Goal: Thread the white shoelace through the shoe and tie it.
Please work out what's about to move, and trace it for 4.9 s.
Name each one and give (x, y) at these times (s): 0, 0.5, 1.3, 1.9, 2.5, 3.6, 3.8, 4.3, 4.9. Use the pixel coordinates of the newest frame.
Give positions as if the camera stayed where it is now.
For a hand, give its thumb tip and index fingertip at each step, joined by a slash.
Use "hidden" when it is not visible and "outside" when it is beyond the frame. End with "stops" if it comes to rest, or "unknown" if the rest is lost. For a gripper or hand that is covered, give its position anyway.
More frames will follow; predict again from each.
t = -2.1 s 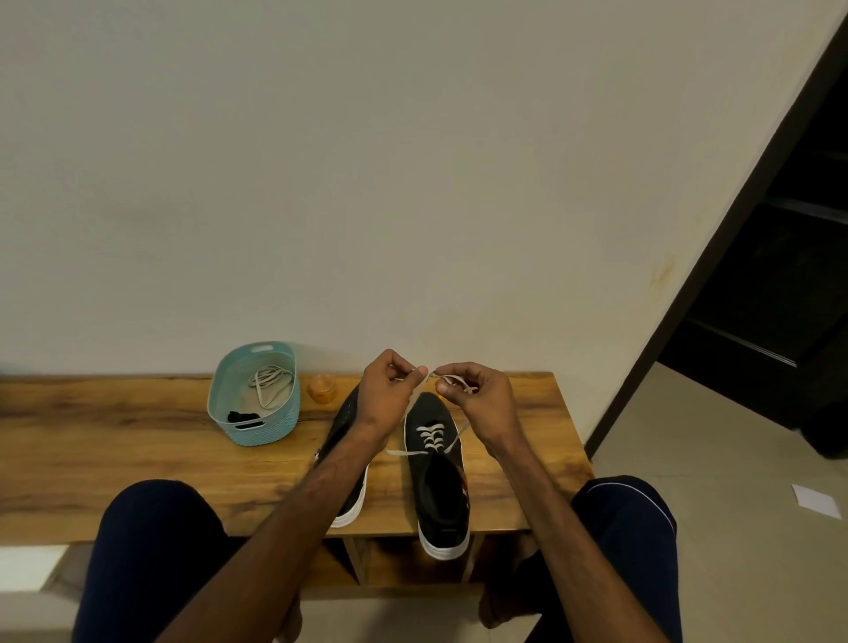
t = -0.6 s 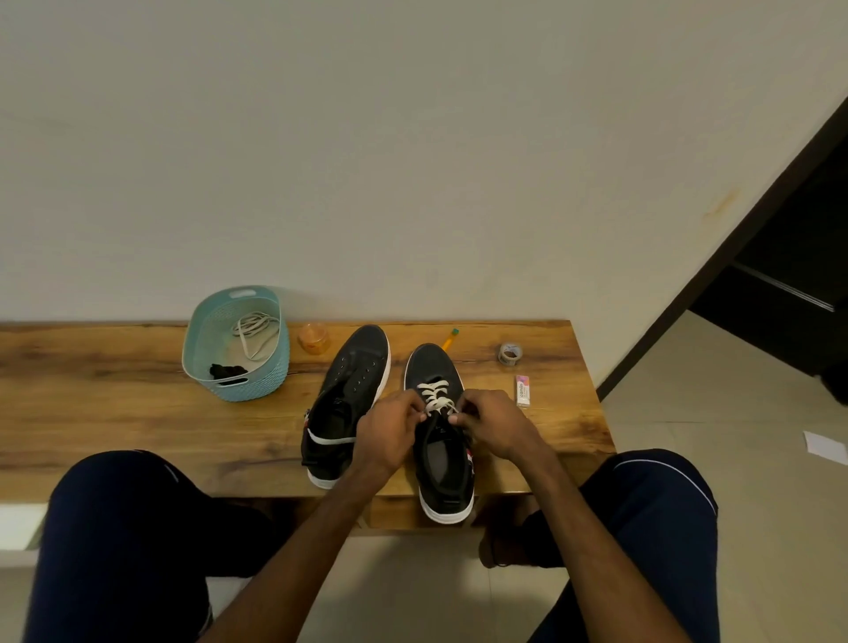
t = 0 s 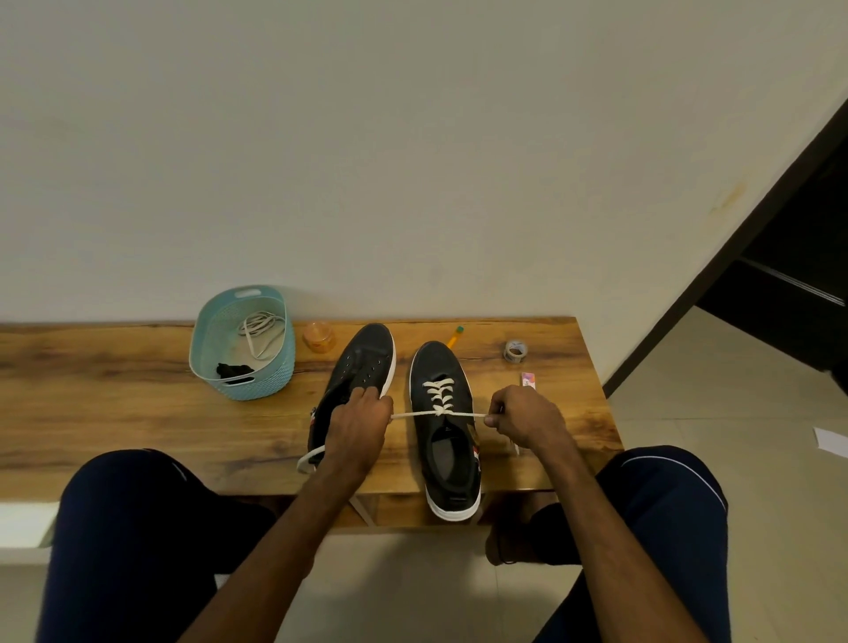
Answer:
left hand: (384, 411)/(389, 404) (392, 413)/(395, 415) (430, 384)/(433, 365) (450, 393)/(439, 367) (449, 405)/(434, 402) (436, 401)/(420, 409) (430, 396)/(418, 406) (411, 402)/(398, 412) (444, 433)/(433, 397)
right hand: (486, 419)/(489, 424) (487, 411)/(486, 428) (463, 391)/(449, 372) (456, 395)/(447, 394) (453, 395)/(452, 395) (439, 412)/(440, 406) (453, 406)/(455, 405) (502, 431)/(506, 431) (457, 446)/(467, 414)

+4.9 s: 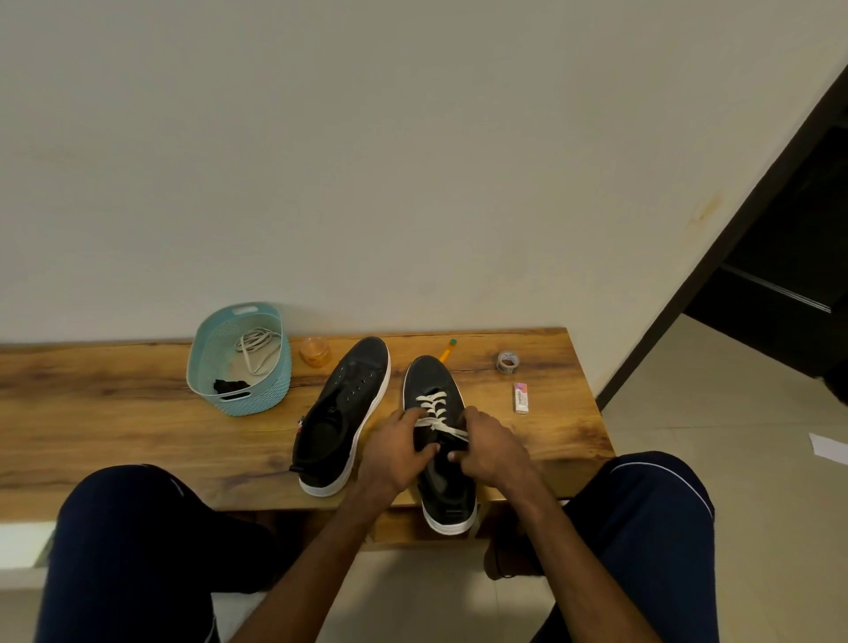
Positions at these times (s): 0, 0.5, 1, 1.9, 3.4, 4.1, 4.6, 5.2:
black sneaker with white sole: (341, 416) (341, 416) (341, 416) (341, 416) (337, 417) (328, 452) (319, 454) (319, 454)
white shoelace: (435, 418) (432, 406) (431, 403) stops
white shoelace: (258, 349) (258, 349) (258, 349) (258, 349) (384, 404) (440, 418) (427, 400) (382, 412)
left hand: (437, 443)/(426, 409) (425, 424)/(412, 399) (400, 429)/(393, 416) (205, 385)/(211, 363) (312, 436)/(299, 434) (309, 437)/(309, 426) (253, 396)/(257, 397) (207, 384)/(213, 378)
right hand: (450, 456)/(460, 424) (454, 435)/(466, 416) (455, 434)/(466, 414) (265, 357)/(255, 340) (403, 406)/(392, 396) (458, 411)/(455, 401) (512, 365)/(485, 369) (532, 385)/(512, 394)

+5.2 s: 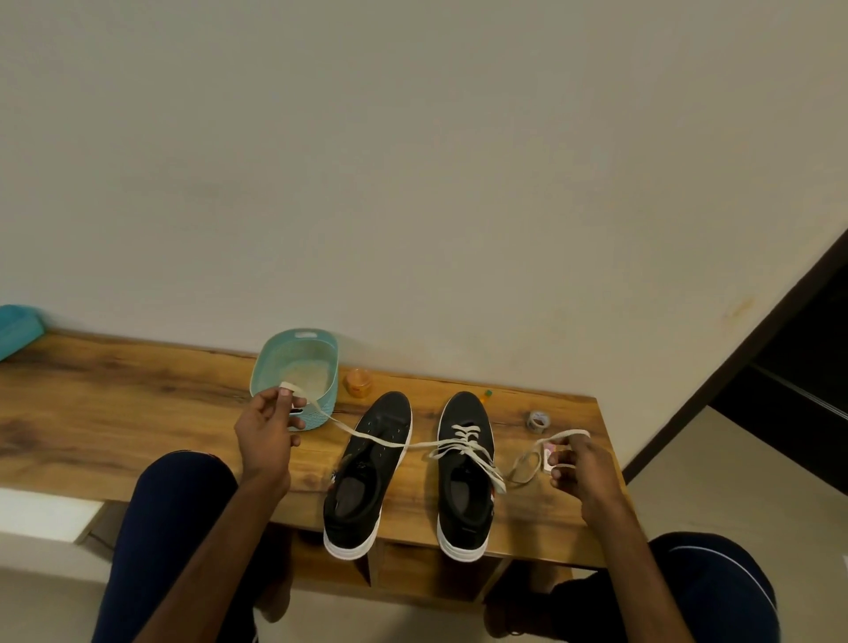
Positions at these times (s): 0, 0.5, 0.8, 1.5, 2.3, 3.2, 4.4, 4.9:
white shoelace: (431, 444) (427, 441) (482, 455) (483, 495) (499, 465) stops
left hand: (283, 392)/(288, 388) (355, 422)/(368, 406) (399, 458)/(401, 444) (375, 433)/(378, 422) (381, 429)/(390, 424) (383, 422)/(387, 416) (359, 420)/(372, 421) (368, 419)/(371, 425)
right hand: (569, 443)/(548, 449) (516, 473)/(510, 445) (418, 457)/(403, 449) (455, 429)/(450, 427) (407, 424)/(405, 436) (400, 414)/(402, 407) (372, 427)/(381, 418) (375, 428)/(380, 419)

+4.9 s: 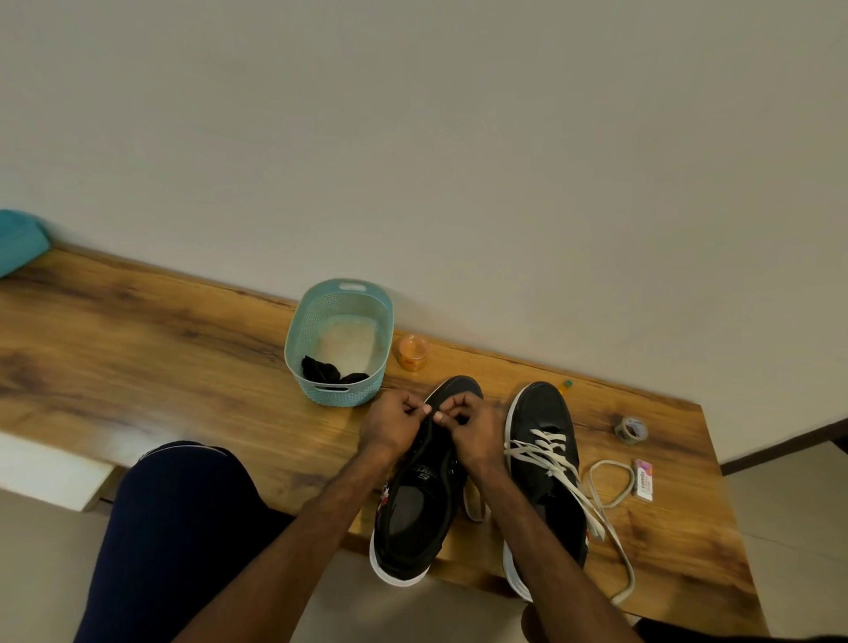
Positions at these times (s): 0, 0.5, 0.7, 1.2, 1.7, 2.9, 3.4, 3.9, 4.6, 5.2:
black sneaker with white sole: (423, 480) (424, 475) (425, 475) (431, 476) (430, 474) (448, 515) (448, 515) (448, 515) (448, 515) (442, 484)
white shoelace: (595, 491) (597, 495) (600, 498) (597, 496) (587, 494) (476, 442) (496, 472) (516, 510) (474, 450) (452, 423)
left hand: (426, 407)/(429, 415) (392, 349)/(401, 352) (367, 318)/(379, 325) (434, 406)/(424, 399) (428, 370)/(426, 387) (353, 269)/(364, 309) (445, 227)/(449, 284) outside/(476, 25) (467, 293)/(453, 316) (438, 464)/(435, 442)
right hand: (434, 419)/(442, 411) (426, 422)/(432, 409) (427, 444)/(437, 408) (431, 443)/(436, 409) (432, 449)/(438, 404) (514, 352)/(510, 364) (534, 289)/(505, 295) (568, 153)/(536, 168) (549, 354)/(532, 329) (481, 425)/(483, 432)

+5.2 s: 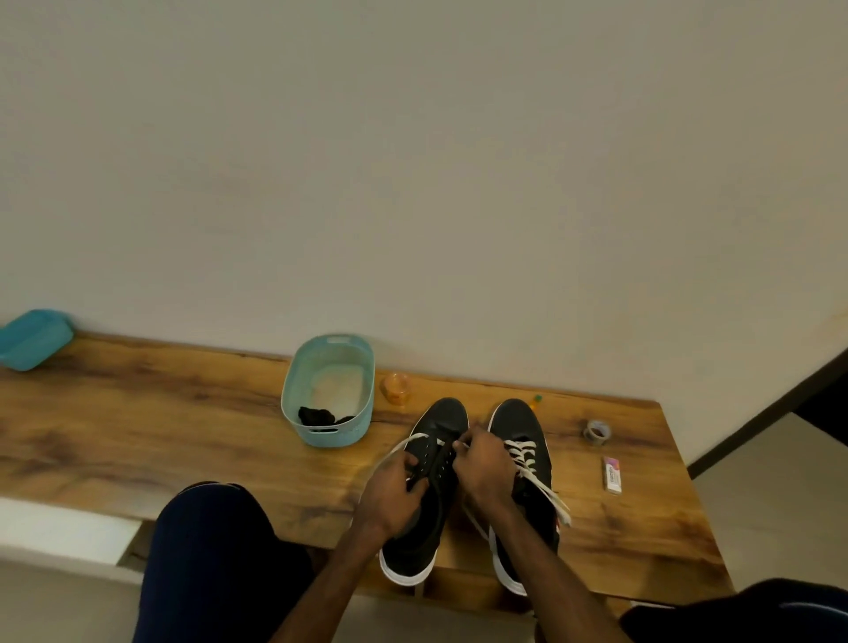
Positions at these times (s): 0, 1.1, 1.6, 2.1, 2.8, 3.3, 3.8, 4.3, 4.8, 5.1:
black sneaker with white sole: (425, 492) (434, 518) (434, 518) (434, 518) (426, 493) stops
white shoelace: (432, 441) (458, 475) (481, 499) (457, 495) (441, 440) (440, 439) (441, 445) (459, 510) (457, 536) (454, 543)
left hand: (424, 479)/(420, 461) (396, 287)/(397, 262) (426, 158)/(430, 164) (397, 266)/(407, 268) (425, 435)/(424, 423) (406, 432)/(411, 435) (377, 355)/(391, 365) (420, 150)/(430, 141) (418, 137)/(424, 123) (365, 149)/(392, 145)
right hand: (458, 441)/(461, 447) (491, 285)/(473, 285) (491, 181)/(465, 187) (483, 297)/(467, 305) (463, 447)/(455, 455) (463, 444)/(455, 448) (489, 380)/(474, 383) (468, 190)/(446, 191) (467, 153)/(459, 142) (482, 169)/(470, 166)

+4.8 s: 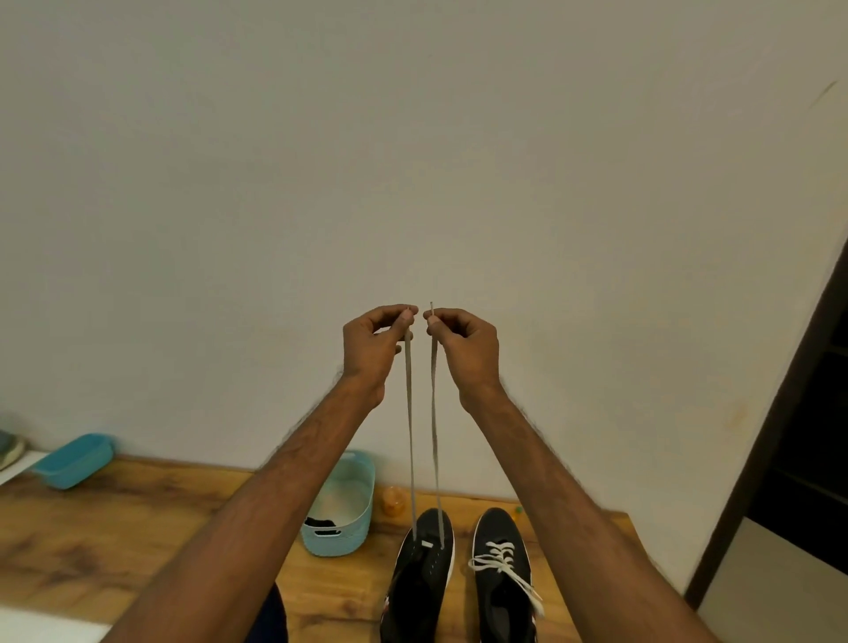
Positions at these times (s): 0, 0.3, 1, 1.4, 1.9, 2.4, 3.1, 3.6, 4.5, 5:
white shoelace: (427, 524) (427, 537) (429, 541) (427, 544) (425, 533) (428, 509) (432, 517) (428, 534) (427, 544) (423, 550)
left hand: (407, 314)/(411, 308) (381, 319)/(394, 317) (414, 536)/(411, 532) (405, 533)/(406, 536) (380, 448)/(393, 441) (413, 312)/(416, 313) (400, 317)/(402, 317) (363, 427)/(363, 429) (424, 546)/(409, 541) (415, 544)/(418, 552)
right hand: (432, 321)/(427, 316) (441, 328)/(434, 326) (447, 544)/(443, 552) (448, 546)/(443, 550) (448, 476)/(443, 480) (440, 314)/(433, 314) (453, 316)/(448, 315) (471, 383)/(465, 383) (436, 540)/(435, 541) (427, 555)/(426, 556)

